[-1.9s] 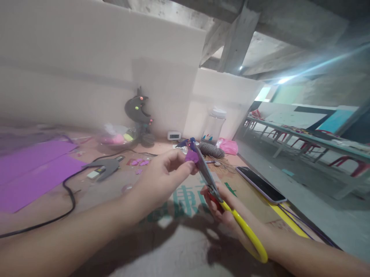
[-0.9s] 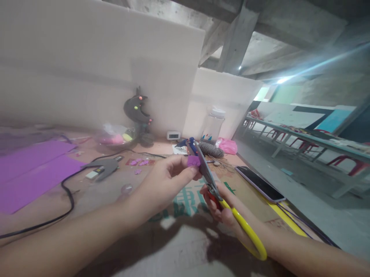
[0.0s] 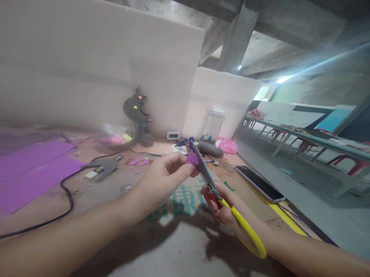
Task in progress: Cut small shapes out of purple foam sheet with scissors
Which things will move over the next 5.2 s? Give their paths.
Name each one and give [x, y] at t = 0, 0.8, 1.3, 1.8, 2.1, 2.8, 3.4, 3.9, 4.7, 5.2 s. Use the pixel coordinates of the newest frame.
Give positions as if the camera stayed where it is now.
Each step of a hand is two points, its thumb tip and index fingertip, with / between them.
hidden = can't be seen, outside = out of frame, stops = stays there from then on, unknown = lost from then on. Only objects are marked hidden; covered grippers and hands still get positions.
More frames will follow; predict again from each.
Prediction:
left hand: [196, 163]/[195, 172] [192, 158]/[190, 170] [193, 162]/[189, 171] [193, 161]/[190, 171] [193, 160]/[189, 171] [192, 159]/[189, 168] [190, 158]/[186, 169] [191, 158]/[186, 169] [200, 167]/[198, 180] [199, 169]/[199, 185]

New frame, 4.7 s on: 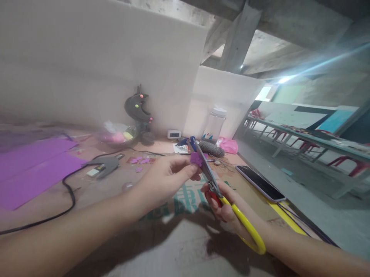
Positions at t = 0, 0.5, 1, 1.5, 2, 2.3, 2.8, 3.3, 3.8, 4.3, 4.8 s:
scissors with red and yellow handles: [218, 194] [218, 194] [218, 194] [217, 193] [216, 182] [215, 175] [197, 169] [196, 174] [214, 193] [221, 203] [220, 207]
small purple foam flower piece: [196, 159] [196, 161] [194, 159] [192, 156] [193, 155] [194, 147] [180, 140] [176, 142] [187, 159] [195, 167] [196, 169]
left hand: [201, 166]/[200, 178] [201, 168]/[200, 183] [198, 164]/[198, 177] [194, 160]/[194, 172] [194, 156]/[192, 167] [197, 150]/[194, 161] [182, 142]/[177, 153] [179, 144]/[177, 156] [193, 166]/[188, 177] [198, 172]/[191, 183] [198, 173]/[194, 185]

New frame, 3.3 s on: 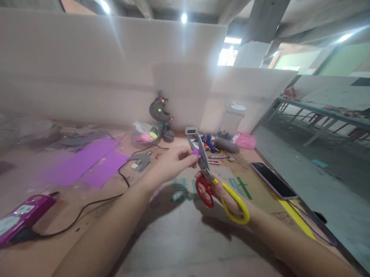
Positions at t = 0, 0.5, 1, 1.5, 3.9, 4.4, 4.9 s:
scissors with red and yellow handles: [210, 178] [224, 193] [228, 200] stops
small purple foam flower piece: [195, 153] [204, 166] [210, 172] [211, 174] stops
left hand: [198, 155]/[196, 164] [208, 173]/[204, 179] [212, 177]/[207, 183] [212, 178]/[208, 185] [209, 176]/[206, 185] [207, 176]/[204, 185] [211, 178]/[207, 186]
right hand: [218, 183]/[196, 178] [228, 202]/[209, 195] [234, 210]/[214, 197] [233, 215]/[213, 201] [234, 215]/[214, 203] [234, 213]/[214, 202] [236, 217]/[214, 199]

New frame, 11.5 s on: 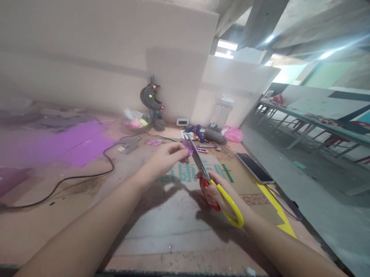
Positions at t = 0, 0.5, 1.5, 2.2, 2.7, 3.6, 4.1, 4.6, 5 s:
scissors with red and yellow handles: [207, 178] [207, 177] [207, 176] [214, 169] [217, 165] [197, 150] stops
small purple foam flower piece: [188, 148] [188, 147] [186, 148] [150, 149] stops
left hand: [191, 151]/[188, 159] [190, 150]/[186, 158] [185, 148]/[182, 154] [149, 152]/[146, 147] [149, 148]/[149, 150] [182, 172]/[182, 172] [182, 173]/[183, 173] [167, 157]/[167, 162] [149, 149]/[151, 150]
right hand: [207, 183]/[197, 180] [207, 184]/[197, 180] [208, 182]/[199, 180] [208, 172]/[213, 168] [212, 170]/[211, 163] [192, 163]/[188, 151] [191, 158]/[192, 164] [206, 205]/[211, 216] [181, 168]/[188, 180]

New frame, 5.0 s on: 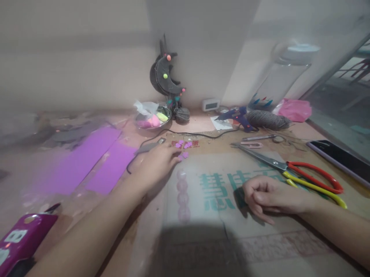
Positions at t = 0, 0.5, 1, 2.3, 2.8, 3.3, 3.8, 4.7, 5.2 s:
small purple foam flower piece: [183, 155] [227, 187] [231, 189] [229, 192] [228, 189] stops
left hand: [180, 156]/[181, 155] [226, 182]/[219, 186] [227, 186]/[224, 186] [228, 196]/[229, 188] [227, 195]/[231, 185] [225, 189]/[224, 182] [223, 187]/[222, 191] [225, 187]/[224, 193] [170, 106]/[164, 102]
right hand: [252, 200]/[258, 209] [245, 179]/[243, 193] [233, 186]/[237, 195] [229, 186]/[232, 197] [229, 186]/[233, 197] [229, 185]/[230, 195] [229, 185]/[232, 196] [230, 182]/[230, 191] [228, 181]/[228, 193]

